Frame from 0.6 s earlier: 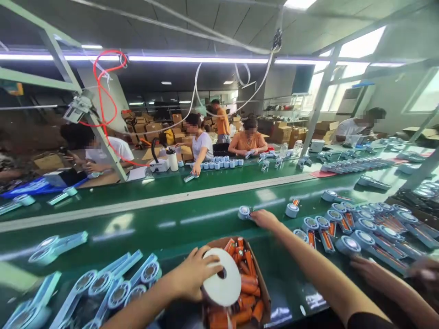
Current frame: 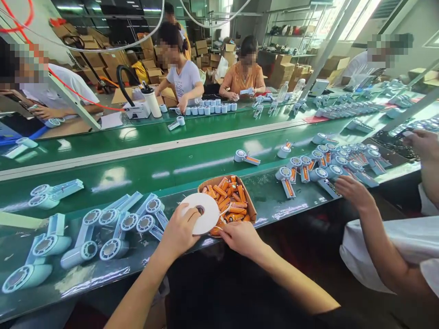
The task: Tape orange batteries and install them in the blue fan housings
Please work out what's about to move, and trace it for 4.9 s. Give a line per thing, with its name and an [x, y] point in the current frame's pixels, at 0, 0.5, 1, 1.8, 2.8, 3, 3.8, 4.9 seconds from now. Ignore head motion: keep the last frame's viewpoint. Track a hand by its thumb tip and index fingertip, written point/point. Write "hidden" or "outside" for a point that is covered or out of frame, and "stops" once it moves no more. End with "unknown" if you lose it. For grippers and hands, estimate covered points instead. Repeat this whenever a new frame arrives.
white tape roll: [200, 213] [200, 214] [187, 215] [198, 218] [207, 224] [208, 225] [208, 222] [221, 212]
blue fan housing: [156, 208] [156, 208] [156, 208] [156, 208] [156, 208] [156, 208] [156, 208] [170, 205]
orange battery: hidden hidden hidden [250, 197] [238, 201] [234, 205] [239, 203] [285, 197]
left hand: [198, 230]/[204, 218] [191, 233]/[200, 221] [191, 240]/[183, 223] [202, 246]/[196, 226] [203, 240]/[210, 225] [202, 240]/[211, 225] [209, 240]/[212, 225] [171, 207]/[174, 204]
right hand: [217, 240]/[223, 244] [231, 209]/[235, 207] [233, 209]/[231, 208] [252, 189]/[252, 181] [237, 207]/[233, 195] [235, 209]/[228, 198] [234, 204]/[237, 192] [284, 202]/[293, 210]

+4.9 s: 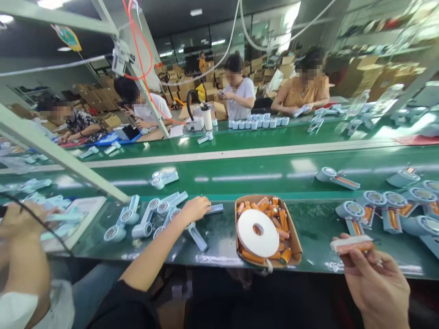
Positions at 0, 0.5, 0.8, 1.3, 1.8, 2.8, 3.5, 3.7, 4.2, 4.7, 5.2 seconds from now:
white tape roll: [258, 232] [258, 232] [258, 232] [258, 232] [258, 232] [243, 216] [222, 219] [234, 224] [242, 230] [243, 234] [257, 251]
blue fan housing: [208, 210] [218, 203] [244, 182] [243, 180] [245, 182] [269, 189] stops
orange battery: [354, 246] [342, 217] [297, 178] [255, 173] [248, 182] [278, 194] stops
orange battery: hidden hidden hidden hidden hidden hidden [273, 227] [285, 226] [287, 218] [270, 230] [306, 219]
left hand: [208, 212]/[211, 210] [211, 203]/[212, 205] [235, 185]/[237, 187] [241, 180]/[242, 182] [250, 180]/[246, 180] [239, 241]/[246, 221] [227, 239]/[224, 224] [233, 247]/[234, 230] [231, 250]/[242, 234] [227, 246]/[246, 237] [252, 272]/[258, 249]
right hand: [349, 250]/[367, 266] [328, 217]/[338, 225] [293, 180]/[296, 179] [254, 182]/[251, 174] [249, 191]/[244, 185] [276, 251]/[271, 245] [274, 225]/[270, 217] [280, 221]/[274, 212] [284, 221]/[286, 215] [269, 239]/[271, 225] [303, 215]/[302, 207]

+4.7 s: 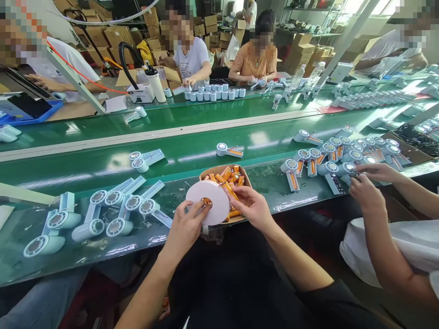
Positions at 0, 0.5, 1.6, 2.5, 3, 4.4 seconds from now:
white tape roll: [208, 203] [222, 213] [220, 209] [220, 209] [220, 209] [181, 201]
blue fan housing: [145, 163] [145, 163] [145, 163] [192, 160] [192, 159] [212, 149]
orange battery: [230, 192] [257, 176] [234, 218] [203, 151] [199, 160] [221, 147]
left hand: [194, 217]/[211, 205] [219, 231]/[223, 212] [184, 166]/[184, 166] [193, 164]/[193, 165] [199, 158]/[196, 155] [186, 222]/[181, 206]
right hand: [230, 201]/[231, 189] [255, 174]/[255, 168] [236, 227]/[236, 210] [201, 157]/[198, 148] [199, 167]/[196, 162] [205, 191]/[207, 186]

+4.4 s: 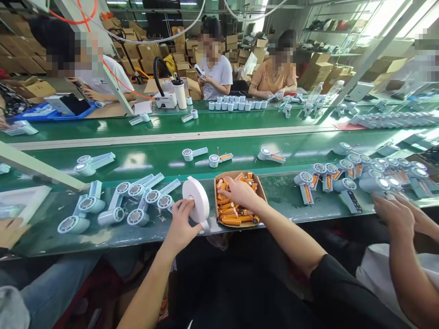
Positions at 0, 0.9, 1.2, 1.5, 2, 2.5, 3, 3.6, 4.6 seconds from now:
white tape roll: [196, 199] [212, 199] [237, 223] [229, 197] [229, 197] [229, 197] [229, 197] [228, 193] [216, 198]
blue fan housing: [192, 154] [192, 154] [192, 154] [192, 154] [210, 153] [210, 155] [212, 156] [239, 153] [239, 153]
orange battery: [224, 186] [235, 184] [281, 170] [284, 164] [248, 145] [216, 152] [226, 153] [251, 156] [251, 156]
orange battery: hidden hidden hidden hidden hidden hidden hidden [251, 197] [263, 178]
left hand: [198, 220]/[196, 204] [198, 212]/[214, 205] [227, 238]/[236, 222] [224, 174]/[221, 173] [206, 165]/[209, 163] [212, 159]/[211, 157] [217, 155]/[215, 152] [215, 209]/[230, 200] [207, 214]/[218, 202]
right hand: [219, 193]/[221, 188] [233, 204]/[225, 185] [274, 172]/[282, 165] [278, 166]/[286, 156] [244, 156]/[247, 146] [217, 159]/[216, 155] [215, 165]/[213, 161] [252, 200]/[249, 200] [264, 181]/[264, 177]

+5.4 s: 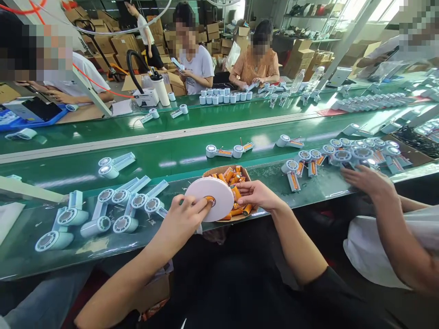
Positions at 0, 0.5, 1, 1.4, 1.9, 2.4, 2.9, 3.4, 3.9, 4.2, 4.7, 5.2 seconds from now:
white tape roll: [209, 199] [214, 197] [223, 200] [223, 199] [229, 203] stops
blue fan housing: [143, 198] [143, 198] [143, 198] [143, 198] [143, 198] [151, 192] [205, 161] [208, 161] [211, 160] [213, 159] [213, 153] [233, 148]
orange battery: [237, 194] [238, 189] [276, 167] [253, 178] [275, 166] [287, 193] [227, 146] [214, 155] [214, 158] [224, 155] [244, 149] [244, 149]
left hand: [197, 210]/[210, 203] [204, 208]/[221, 202] [229, 224]/[231, 206] [222, 220]/[229, 203] [225, 227]/[228, 204] [155, 194]/[154, 202] [203, 163]/[205, 165] [210, 155]/[211, 157] [217, 153]/[215, 153] [219, 152]/[217, 152] [213, 159]/[215, 154] [224, 207]/[235, 194]
right hand: [235, 205]/[228, 189] [236, 200]/[233, 183] [263, 175]/[275, 164] [244, 181]/[259, 174] [270, 167]/[285, 160] [283, 194]/[294, 189] [225, 149]/[229, 141] [214, 160]/[212, 156] [214, 163]/[213, 159] [211, 165]/[213, 160] [252, 175]/[249, 175] [268, 192]/[263, 195]

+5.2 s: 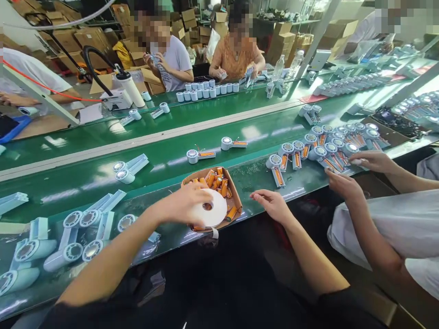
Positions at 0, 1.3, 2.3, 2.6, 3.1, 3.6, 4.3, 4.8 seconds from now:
white tape roll: [209, 207] [181, 214] [194, 216] [218, 240] [211, 207] [211, 207] [211, 207] [207, 205]
blue fan housing: [130, 172] [130, 172] [130, 172] [130, 172] [152, 162] [166, 170] [171, 167] [172, 166]
orange battery: hidden [221, 212] [219, 200] [247, 183] [246, 180] [179, 159] [178, 166] [183, 166]
left hand: [206, 216]/[217, 199] [180, 236]/[182, 220] [187, 232]/[198, 221] [216, 259]/[220, 235] [168, 166]/[165, 163] [174, 169]/[172, 167] [180, 162]/[177, 159] [205, 226]/[211, 211]
right hand: [251, 194]/[248, 196] [230, 217]/[227, 220] [215, 209]/[215, 191] [248, 183]/[249, 181] [247, 183]/[252, 169] [179, 162]/[177, 153] [180, 172]/[176, 169] [223, 216]/[224, 220]

